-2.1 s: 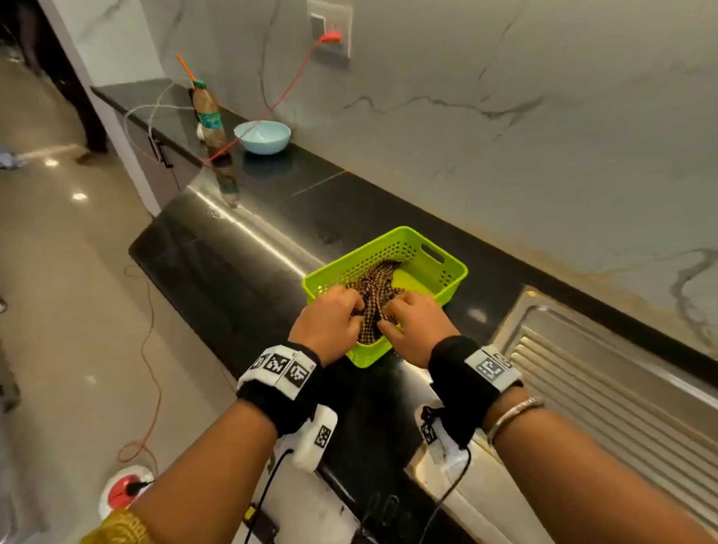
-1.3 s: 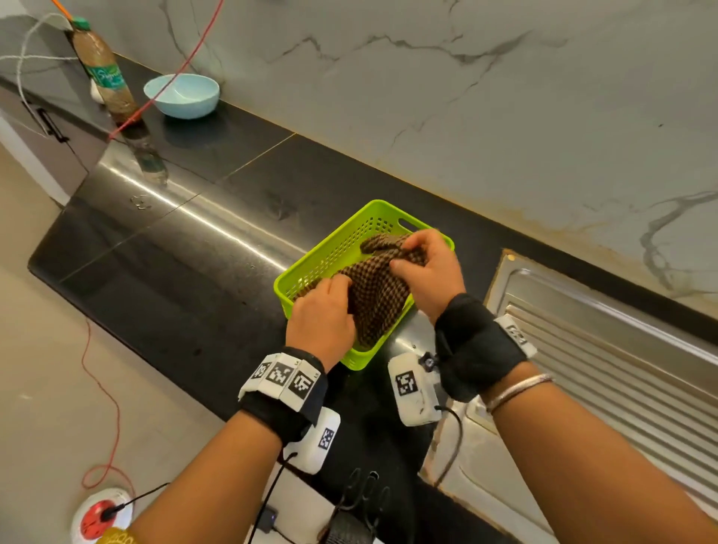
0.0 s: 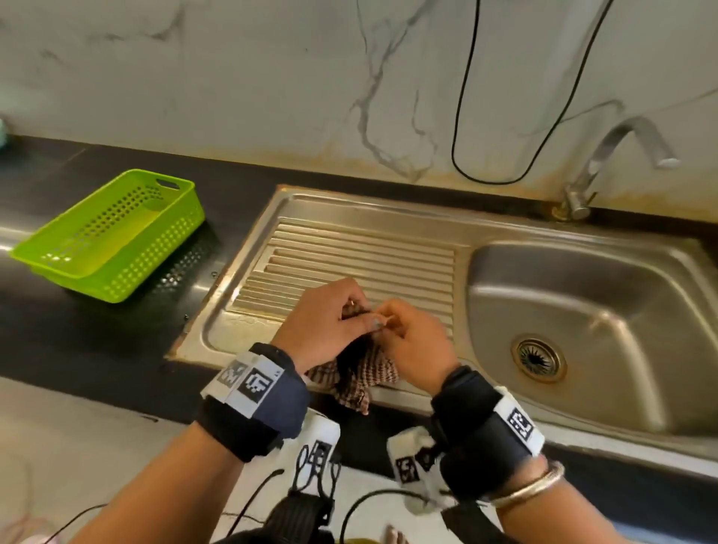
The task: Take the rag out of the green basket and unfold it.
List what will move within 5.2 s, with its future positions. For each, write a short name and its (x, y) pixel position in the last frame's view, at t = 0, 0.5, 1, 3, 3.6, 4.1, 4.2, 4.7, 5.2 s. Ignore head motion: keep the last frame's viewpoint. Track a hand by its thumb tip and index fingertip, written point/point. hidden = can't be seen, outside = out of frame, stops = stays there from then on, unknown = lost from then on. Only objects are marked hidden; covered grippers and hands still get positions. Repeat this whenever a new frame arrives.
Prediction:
brown checkered rag: (359, 365) (368, 323) (367, 341) hidden (375, 321) (374, 324) (373, 324) (362, 306) (343, 334)
left hand: (381, 314)/(367, 308) (329, 233)/(321, 224) (364, 271)/(376, 219) unknown
right hand: (371, 330)/(368, 321) (369, 287)/(384, 244) (367, 276)/(363, 247) unknown

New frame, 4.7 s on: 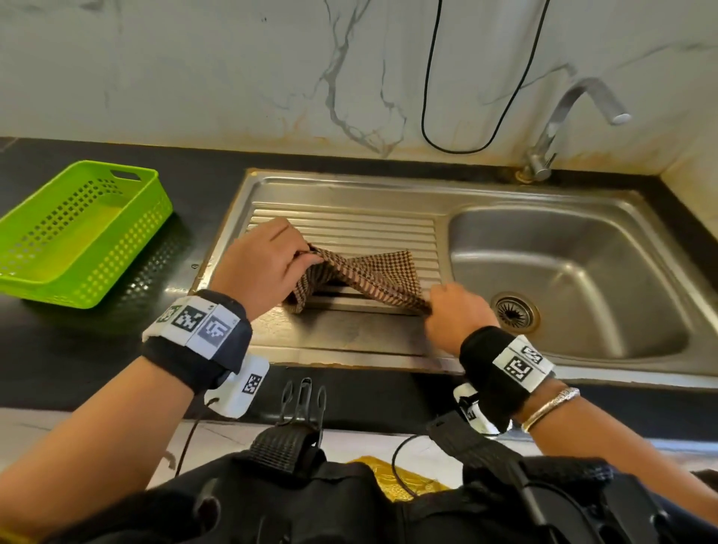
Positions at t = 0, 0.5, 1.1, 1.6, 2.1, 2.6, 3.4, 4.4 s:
brown checkered rag: (365, 277) (359, 301) (364, 290) (370, 285) (375, 294) (380, 295) (381, 294) (370, 341)
left hand: (316, 252)/(301, 256) (269, 196)/(274, 196) (265, 211)/(267, 208) (260, 218)/(264, 213) (266, 230)/(274, 223) (267, 239)/(270, 233) (250, 217)/(254, 197) (275, 291)/(297, 288)
right hand: (427, 308)/(429, 299) (439, 302)/(452, 285) (481, 271)/(479, 283) (474, 290)/(469, 265) (486, 294)/(490, 266) (484, 286)/(498, 270) (546, 272)/(510, 255) (463, 301)/(446, 298)

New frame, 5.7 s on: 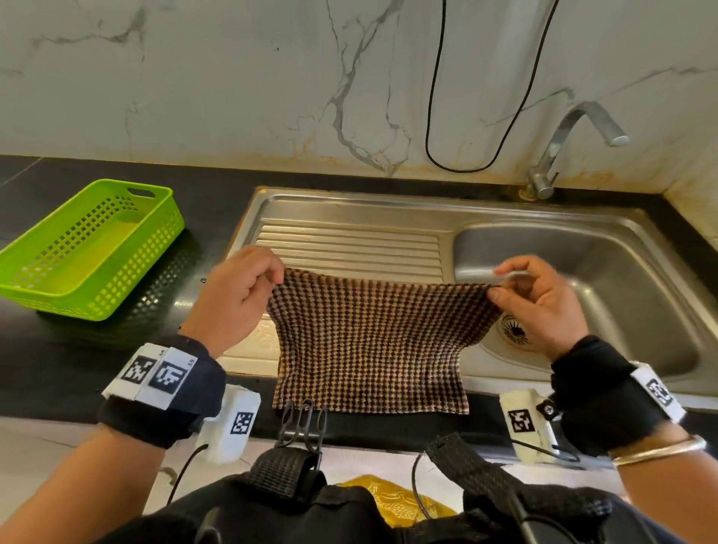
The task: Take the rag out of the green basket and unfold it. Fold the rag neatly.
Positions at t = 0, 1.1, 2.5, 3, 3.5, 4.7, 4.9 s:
brown checkered rag: (374, 342) (384, 345) (385, 364) (392, 381) (383, 383) (378, 408) (377, 398)
left hand: (264, 274)/(281, 283) (377, 274)/(378, 269) (308, 304)/(318, 304) (319, 357)/(319, 350) (291, 378)/(313, 355) (267, 431)/(280, 415) (264, 401)/(279, 382)
right hand: (490, 289)/(493, 272) (380, 284)/(379, 277) (466, 312)/(456, 311) (468, 375)/(461, 365) (470, 377)/(453, 369) (473, 425)/(461, 413) (480, 414)/(458, 381)

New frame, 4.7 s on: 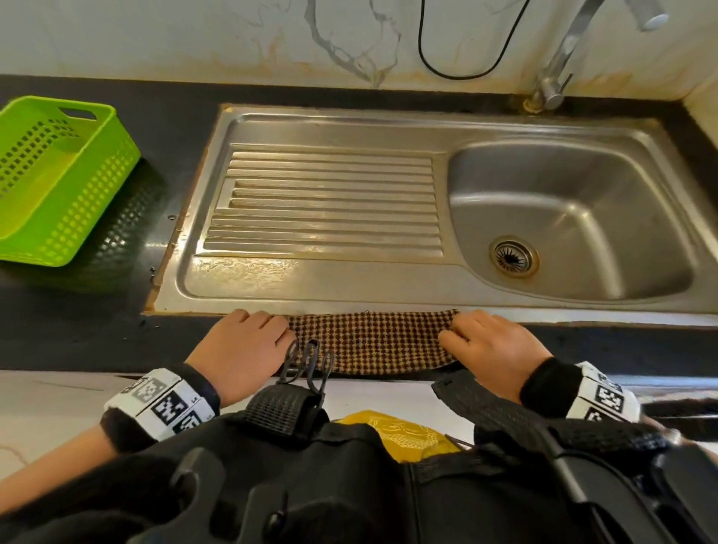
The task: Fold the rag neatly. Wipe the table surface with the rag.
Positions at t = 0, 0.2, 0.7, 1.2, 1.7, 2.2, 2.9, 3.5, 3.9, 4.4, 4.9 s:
brown checkered rag: (370, 342) (369, 332) (372, 337) (371, 336) (384, 323) (351, 243) (358, 248) (361, 242) (466, 276) outside outside
left hand: (257, 369)/(270, 353) (251, 341)/(265, 322) (278, 362)/(280, 341) (337, 358)/(333, 320) (333, 344)/(362, 315) (340, 265)/(350, 230) (360, 272)/(359, 213) (364, 273)/(381, 224) (458, 293)/(488, 230) outside outside
right hand: (466, 353)/(454, 343) (473, 342)/(452, 312) (483, 370)/(468, 350) (405, 371)/(407, 322) (421, 316)/(419, 306) (431, 234)/(423, 229) (390, 217)/(381, 224) (358, 315)/(352, 268) (519, 283)/(552, 258) outside outside

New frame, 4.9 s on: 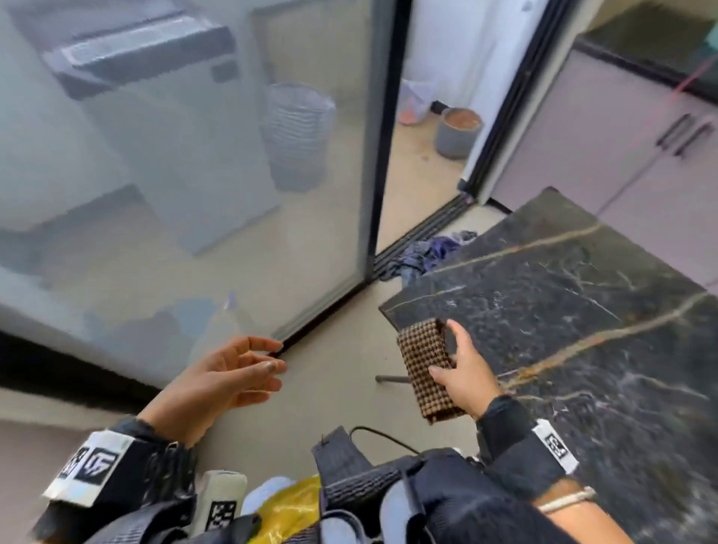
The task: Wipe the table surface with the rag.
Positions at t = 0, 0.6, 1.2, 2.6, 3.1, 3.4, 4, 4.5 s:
brown checkered rag: (427, 368) (383, 309) (410, 309) (487, 347) (449, 304) (473, 286) (506, 296) (508, 307)
left hand: (278, 374)/(283, 349) (311, 309)/(318, 306) (374, 287)/(381, 281) (389, 310)/(408, 288) (385, 291)/(400, 274) (382, 287)/(395, 271) (386, 296)/(402, 284) (402, 290)/(422, 278)
right hand: (431, 368)/(440, 321) (352, 311)/(388, 299) (406, 339)/(414, 312) (453, 345)/(493, 336) (431, 326)/(449, 293) (441, 293)/(468, 271) (475, 304)/(502, 283) (489, 323)/(508, 296)

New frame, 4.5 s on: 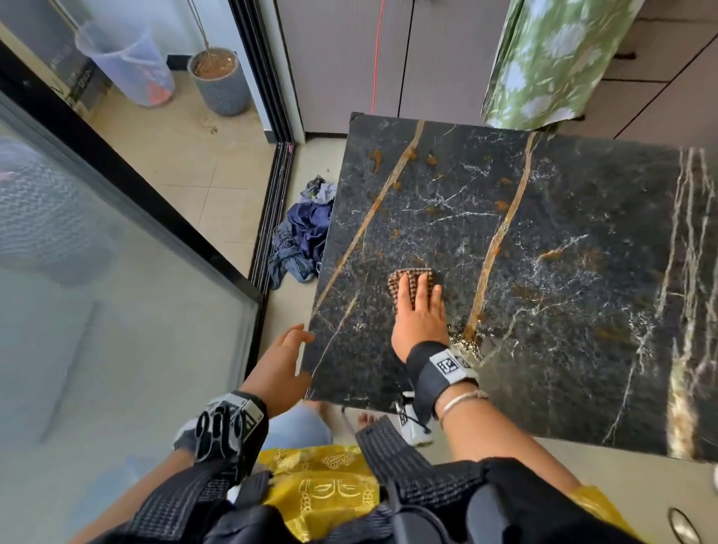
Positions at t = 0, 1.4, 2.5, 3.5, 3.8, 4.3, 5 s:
brown checkered rag: (412, 287) (426, 229) (352, 209) (411, 161) (345, 180) (454, 163) (446, 121)
left hand: (305, 370)/(313, 333) (295, 353)/(319, 333) (300, 326)/(317, 290) (326, 296)/(342, 248) (327, 302)/(343, 257) (317, 308)/(334, 259) (327, 305)/(336, 275)
right hand: (407, 317)/(404, 275) (405, 253)/(422, 218) (349, 240)/(346, 202) (395, 181)/(405, 152) (326, 212)/(337, 176) (426, 182)/(452, 156) (419, 136)/(442, 113)

